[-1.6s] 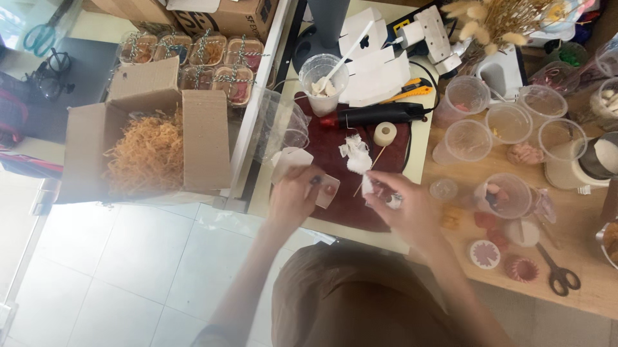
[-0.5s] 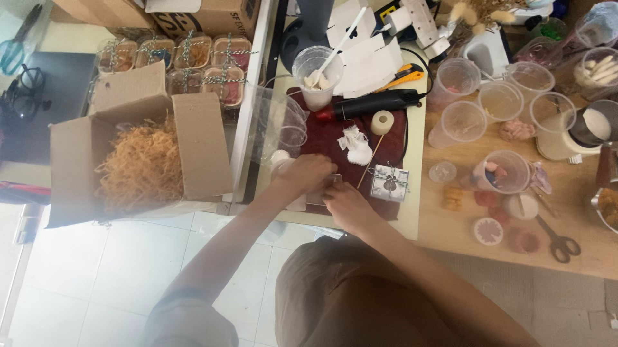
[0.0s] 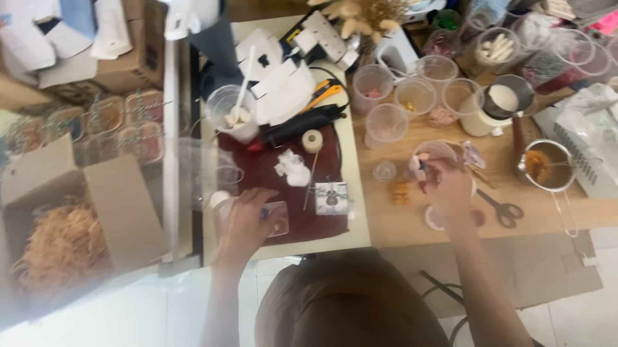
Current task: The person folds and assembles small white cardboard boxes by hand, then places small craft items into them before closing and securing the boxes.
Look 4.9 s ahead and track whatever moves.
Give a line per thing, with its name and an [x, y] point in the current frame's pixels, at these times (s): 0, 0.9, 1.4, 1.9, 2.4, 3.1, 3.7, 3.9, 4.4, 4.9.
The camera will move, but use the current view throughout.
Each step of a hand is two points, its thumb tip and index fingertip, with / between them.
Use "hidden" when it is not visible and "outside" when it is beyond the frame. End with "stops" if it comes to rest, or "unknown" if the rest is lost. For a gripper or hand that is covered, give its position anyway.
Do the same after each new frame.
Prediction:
white cardboard window box: [261, 220] [244, 220] stops
pink wax piece: hidden hidden hidden hidden [416, 151] [308, 219] [293, 229] [292, 231] [287, 233] [294, 209]
small white paper liner: hidden hidden hidden [279, 165] [316, 191] [308, 219] [290, 228] [290, 230] [283, 231] [293, 209]
left hand: [278, 212]/[273, 194] [297, 179]/[285, 180] [283, 172]/[277, 170] [279, 167]/[276, 172] [295, 178]/[313, 171] [284, 203]/[309, 190] [274, 219]/[300, 211] [282, 229]/[297, 225] [285, 235]/[289, 229] [284, 225]/[262, 235]
right hand: [425, 172]/[425, 162] [410, 159]/[409, 155] [412, 163]/[410, 156] [413, 161]/[411, 155] [423, 150]/[423, 145] [313, 232]/[305, 208] [293, 240]/[290, 225] [290, 236]/[289, 226] [291, 244]/[284, 226] [298, 217]/[295, 202]

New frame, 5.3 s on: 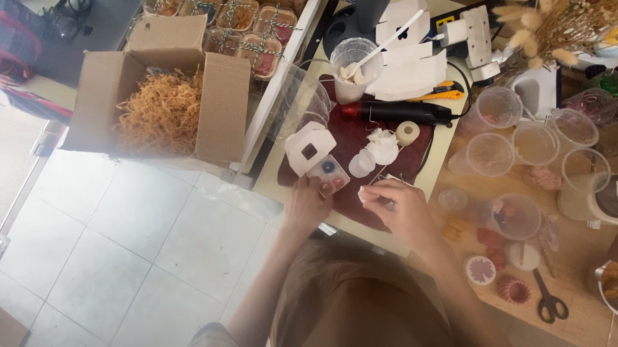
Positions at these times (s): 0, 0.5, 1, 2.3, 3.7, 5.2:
white cardboard window box: [317, 160] [315, 146] [313, 142] [315, 143] stops
blue wax piece: [328, 167] hidden hidden [333, 162] [353, 172] [350, 158]
small white paper liner: [363, 194] hidden hidden hidden [348, 174] [341, 157]
left hand: [329, 194]/[319, 186] [326, 192]/[317, 180] [321, 191]/[316, 185] [325, 178]/[320, 168] [322, 166]/[329, 168] [329, 161]/[334, 155]
right hand: [364, 203]/[364, 188] [312, 165]/[313, 164] [316, 165]/[319, 166] [334, 164]/[336, 153] [354, 178]/[355, 166] [345, 166]/[348, 152]

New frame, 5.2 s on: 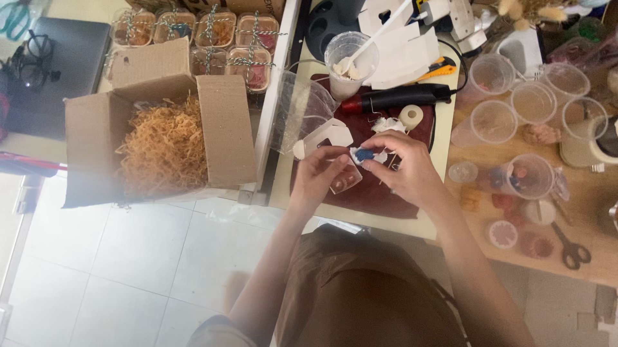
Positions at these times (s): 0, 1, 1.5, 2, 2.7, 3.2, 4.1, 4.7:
white cardboard window box: [330, 149] [324, 146] [332, 153] [337, 154] [337, 154] [337, 154] [347, 159] [341, 153]
blue wax piece: [364, 154] [352, 159] [347, 161] [347, 161] [347, 161] [347, 161] [347, 161] hidden
left hand: [344, 161]/[346, 155] [332, 183]/[331, 179] [335, 185]/[342, 179] [420, 198]/[431, 191] outside [551, 237]/[559, 225] [366, 198]/[332, 165] [353, 195]/[332, 164]
right hand: [366, 164]/[365, 149] [345, 169]/[341, 158] [391, 168]/[390, 160] [555, 247]/[563, 243] outside outside [425, 187]/[422, 178] [357, 165]/[357, 158]

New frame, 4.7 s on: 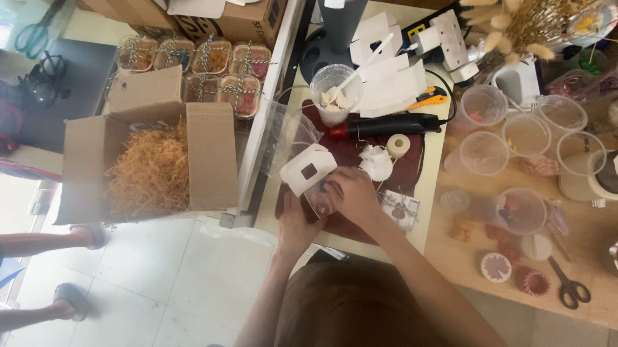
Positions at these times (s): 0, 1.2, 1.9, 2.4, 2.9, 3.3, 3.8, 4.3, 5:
white cardboard window box: [312, 178] [490, 180] [389, 174] [365, 182] [402, 161] [468, 155] [496, 157] [513, 163] [535, 190]
wooden skewer: hidden hidden [410, 192] [376, 185] outside outside outside outside outside
left hand: [326, 219]/[306, 189] [430, 157]/[447, 158] [369, 154]/[388, 139] [343, 163]/[365, 149] [386, 128]/[410, 125] [478, 110]/[498, 120] [526, 107]/[536, 121] [546, 110]/[556, 128] [523, 140]/[531, 145]
right hand: [329, 190]/[330, 183] [516, 192]/[513, 172] [444, 168]/[438, 164] [401, 171]/[397, 168] [571, 189]/[574, 179] [564, 169]/[577, 168] outside outside [553, 215]/[613, 172]

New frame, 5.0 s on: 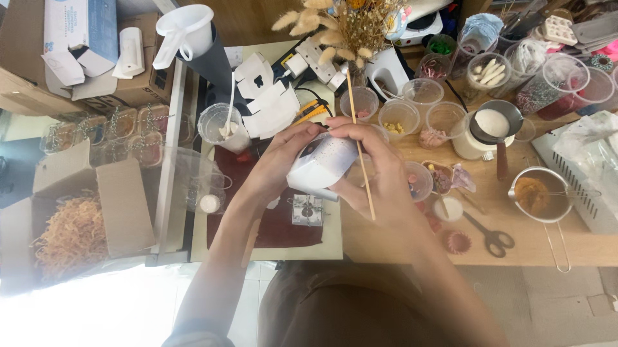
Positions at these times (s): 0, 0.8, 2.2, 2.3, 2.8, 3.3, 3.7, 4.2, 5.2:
white cardboard window box: [322, 165] [350, 164] [534, 161] [563, 158] outside outside outside [575, 128] [536, 135]
wooden skewer: [360, 147] [391, 148] outside outside outside outside outside [616, 78] outside
left hand: [313, 129]/[329, 131] [340, 128]/[355, 138] [494, 174]/[556, 126] [532, 182]/[571, 127] outside outside outside/[617, 98] [567, 117]/[541, 102] [519, 130]/[521, 124]
right hand: [325, 180]/[335, 136] [352, 171]/[364, 133] outside outside outside outside outside [607, 117]/[585, 112] [610, 169]/outside

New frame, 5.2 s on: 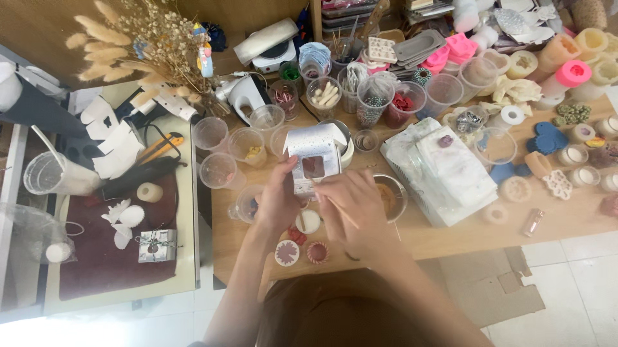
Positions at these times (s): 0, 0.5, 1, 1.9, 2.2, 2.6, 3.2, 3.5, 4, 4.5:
white cardboard window box: [315, 160] [315, 162] [314, 148] [314, 147] [312, 150] [320, 164] [318, 184] [320, 189] [341, 202] [336, 202]
wooden skewer: [340, 209] [342, 196] [353, 192] [362, 168] [362, 170] [361, 155] [361, 136] [364, 150] [359, 144] [349, 144]
left hand: [291, 158]/[308, 150] [294, 159]/[302, 150] [308, 150]/[302, 146] [308, 151]/[301, 145] [302, 153]/[300, 147] [305, 166]/[293, 143] [303, 183]/[303, 146] [305, 184]/[307, 150] [331, 199]/[316, 153] [329, 192]/[329, 160]
right hand: [320, 195]/[320, 189] [335, 192]/[335, 186] [339, 174]/[338, 170] [344, 162]/[344, 160] [343, 162]/[344, 161] [413, 135]/[395, 130] [349, 158]/[346, 157] [350, 174]/[351, 169] [351, 165]/[328, 159] [345, 160]/[327, 161]

